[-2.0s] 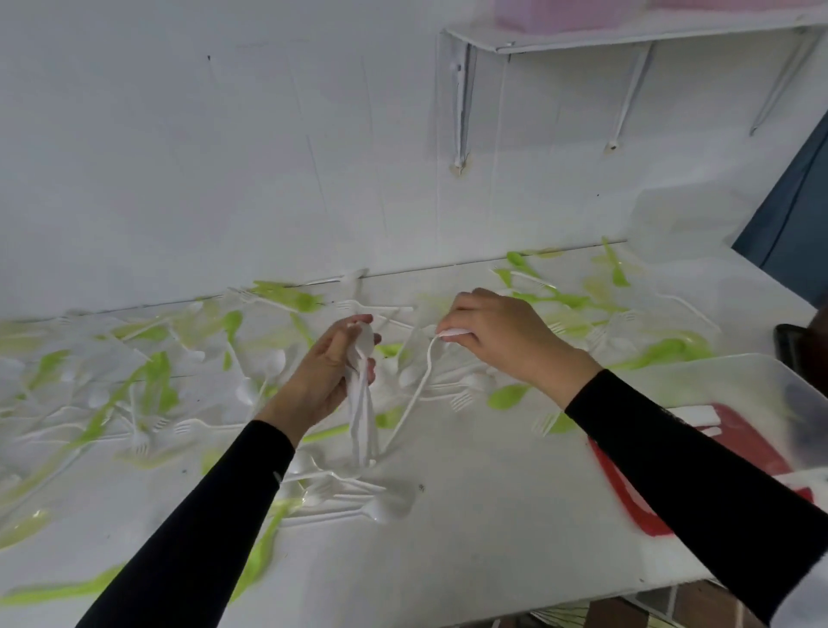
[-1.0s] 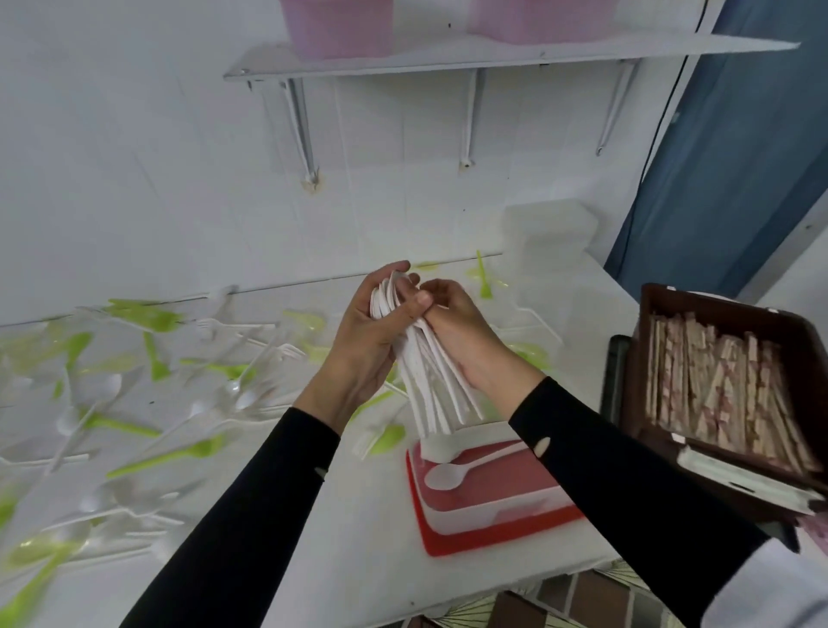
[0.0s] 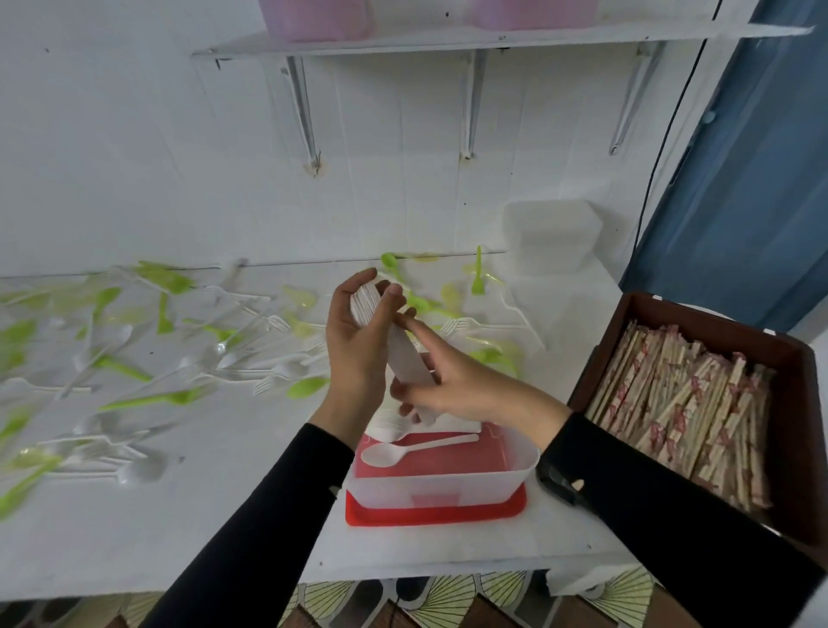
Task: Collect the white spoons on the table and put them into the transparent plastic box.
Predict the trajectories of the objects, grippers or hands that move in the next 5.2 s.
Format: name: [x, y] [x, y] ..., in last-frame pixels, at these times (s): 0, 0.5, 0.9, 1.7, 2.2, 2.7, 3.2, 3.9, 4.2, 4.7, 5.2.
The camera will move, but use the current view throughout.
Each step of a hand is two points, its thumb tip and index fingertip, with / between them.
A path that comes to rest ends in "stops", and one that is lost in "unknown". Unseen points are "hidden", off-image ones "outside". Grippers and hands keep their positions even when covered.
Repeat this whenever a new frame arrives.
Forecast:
first bunch of white plastic spoons: [396, 344] [446, 342] [456, 415] [407, 442] [427, 430] stops
second bunch of white plastic spoons: hidden hidden hidden hidden hidden hidden hidden hidden hidden [95, 438] [117, 322]
few white plastic spoons: hidden hidden hidden hidden hidden hidden hidden [104, 408] [93, 399] [186, 346] [304, 325]
left hand: [399, 290]/[379, 275] [402, 430]/[403, 421] [395, 441]/[403, 424] [401, 447]/[402, 428] [401, 411]/[401, 405] [164, 457]/[166, 458] [55, 452]/[73, 450] outside [38, 406]/[12, 404] [106, 392]/[100, 379] [130, 289]/[124, 281]
right hand: [392, 387]/[385, 315] [455, 366]/[456, 345] [482, 425]/[460, 393] [444, 434]/[438, 421] [410, 413]/[423, 408] [174, 416]/[187, 416] [110, 414]/[125, 414] [80, 411]/[108, 393] [70, 402]/[94, 399] [177, 330]/[185, 328] [281, 310]/[285, 315]

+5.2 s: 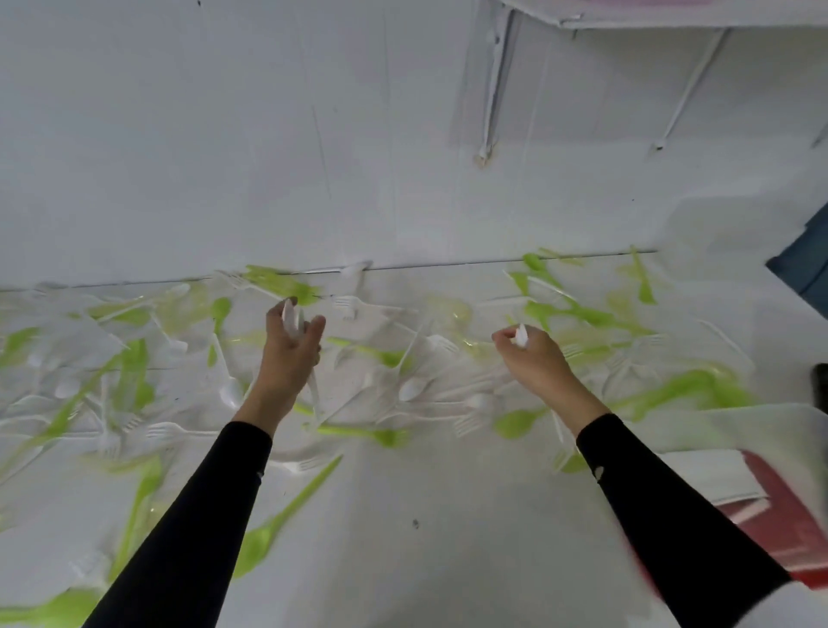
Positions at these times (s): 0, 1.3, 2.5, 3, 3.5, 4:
second bunch of white plastic spoons: [303, 356] [378, 323] [411, 326] [328, 342] [359, 356] [404, 368]
few white plastic spoons: [530, 356] [496, 383] [535, 361] [469, 308] [445, 331] [478, 289]
left hand: [316, 316]/[301, 305] [399, 311]/[385, 308] [416, 295]/[421, 298] [340, 281]/[340, 296] [345, 357]/[372, 350] [411, 371]/[412, 361]
right hand: [499, 338]/[496, 343] [486, 383]/[492, 380] [541, 314]/[547, 309] [459, 308]/[445, 307] [439, 328]/[437, 329] [485, 263]/[471, 247]

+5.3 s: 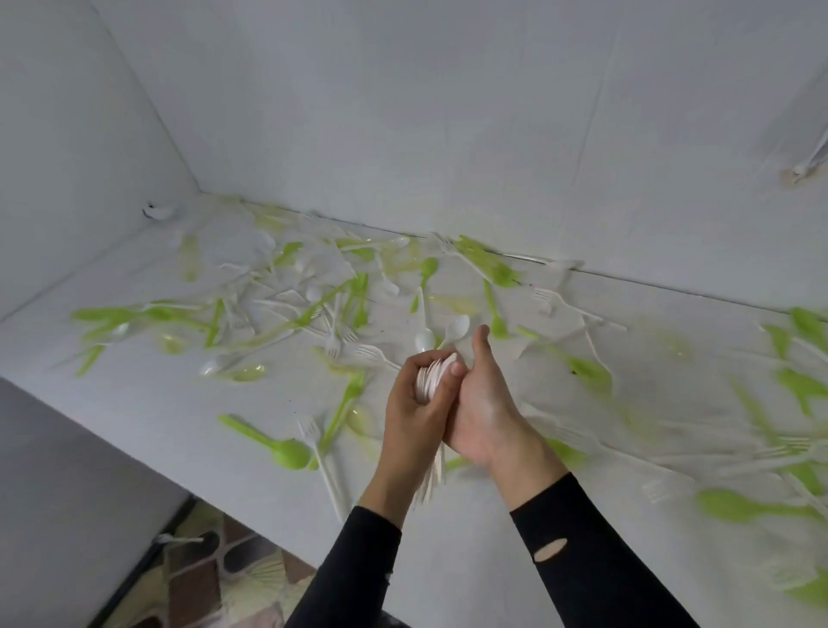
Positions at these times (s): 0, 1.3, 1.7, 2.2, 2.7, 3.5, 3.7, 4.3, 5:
second bunch of white plastic spoons: [433, 408] [274, 340] [373, 305] [415, 329] [379, 217] [391, 223] [369, 203] [303, 290] [551, 378]
white plastic spoon: [453, 334] [445, 361] [465, 346] [522, 298] [519, 277] [533, 247] [474, 245] hidden hidden
left hand: [461, 362]/[452, 359] [303, 305]/[299, 291] [407, 318]/[413, 316] [422, 342]/[441, 337] [409, 209]/[406, 213] [410, 239]/[410, 236] [400, 201]/[408, 196] [338, 251]/[351, 249] [611, 336]/[609, 288]
right hand: [478, 323]/[414, 352] [454, 327]/[447, 320] [474, 298]/[474, 304] [527, 267]/[541, 267] [538, 255]/[551, 263] [561, 235]/[558, 223] [491, 215]/[499, 208] [340, 263]/[360, 274] [563, 371]/[575, 322]

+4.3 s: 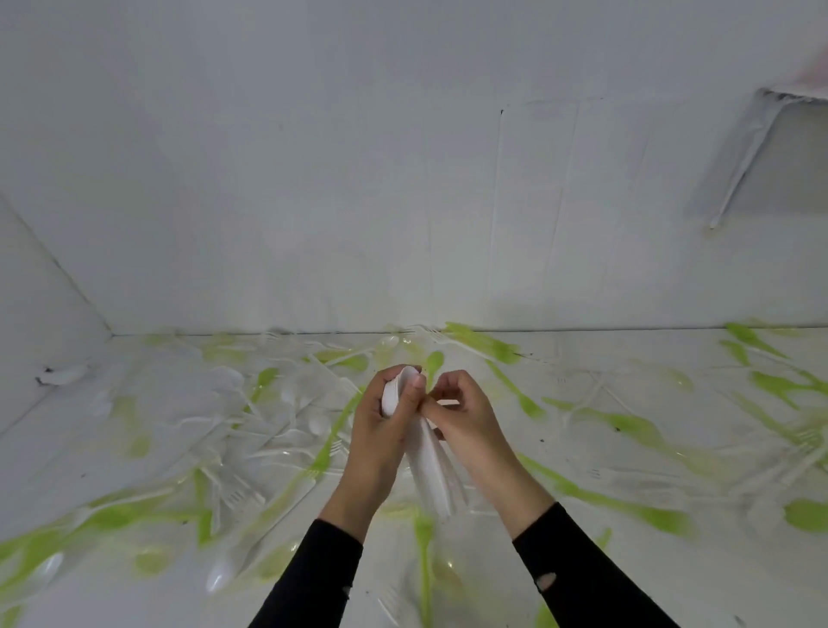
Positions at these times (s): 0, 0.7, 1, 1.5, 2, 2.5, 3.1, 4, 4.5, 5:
second bunch of white plastic spoons: [422, 440] [815, 471] outside outside outside outside outside outside hidden hidden
left hand: [423, 380]/[423, 372] [761, 402]/[731, 357] outside outside outside outside outside outside [486, 546]/[489, 549] [220, 519]/[226, 512]
right hand: [411, 390]/[432, 396] [731, 448]/[728, 397] outside outside outside outside outside outside [564, 525]/[568, 530] [309, 483]/[311, 488]

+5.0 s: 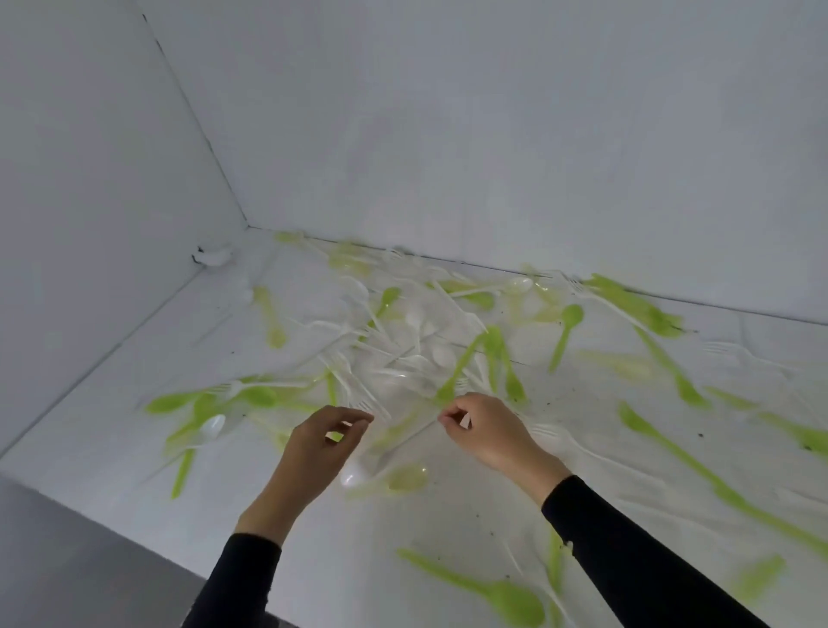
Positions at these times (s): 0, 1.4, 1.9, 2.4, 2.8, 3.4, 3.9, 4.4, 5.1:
third bunch of white plastic spoons: hidden [360, 282] [363, 289] [340, 276] [334, 307] [289, 437] [204, 429] [128, 400] [79, 321]
small bunch of white plastic spoons: hidden [454, 379] [477, 295] [503, 270] [510, 231] [413, 403] [254, 371] [202, 332] [252, 320]
left hand: [362, 427]/[369, 424] [352, 250]/[361, 254] [366, 282]/[360, 288] [331, 246]/[340, 236] [317, 256]/[333, 250] [314, 401]/[313, 411] [203, 432]/[203, 415] [143, 392]/[138, 387] [82, 310]/[94, 305]
right hand: [443, 415]/[441, 419] [423, 357]/[436, 347] [497, 276]/[508, 271] [530, 254]/[526, 267] [543, 201]/[540, 190] [404, 363]/[386, 353] [230, 339]/[218, 347] [204, 333]/[198, 332] [242, 297]/[243, 296]

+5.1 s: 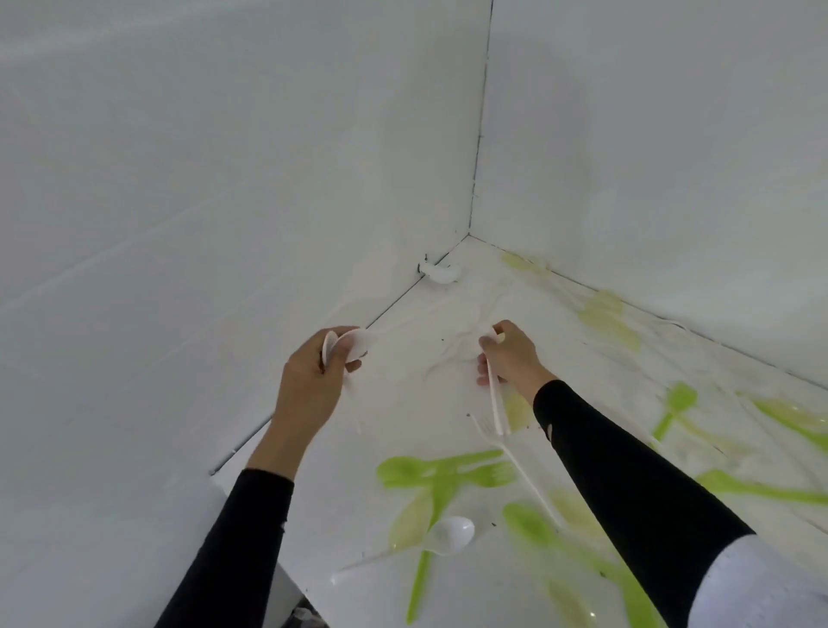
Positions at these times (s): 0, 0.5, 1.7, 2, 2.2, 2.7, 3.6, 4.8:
third bunch of white plastic spoons: [343, 352] [431, 271] [461, 318] [438, 313] [420, 321] [499, 398] outside outside
small bunch of white plastic spoons: [493, 375] [584, 372] [497, 513] [487, 523] [480, 517] [608, 483] outside hidden
left hand: [347, 338]/[362, 336] [429, 251]/[432, 237] [477, 341]/[460, 331] [465, 328]/[444, 326] [443, 313]/[424, 315] [542, 342]/[533, 336] outside [662, 612]/[654, 604]
right hand: [488, 343]/[487, 341] [566, 349]/[558, 321] [474, 538]/[486, 489] [478, 532]/[481, 512] [458, 525]/[490, 534] [608, 480]/[611, 471] outside outside

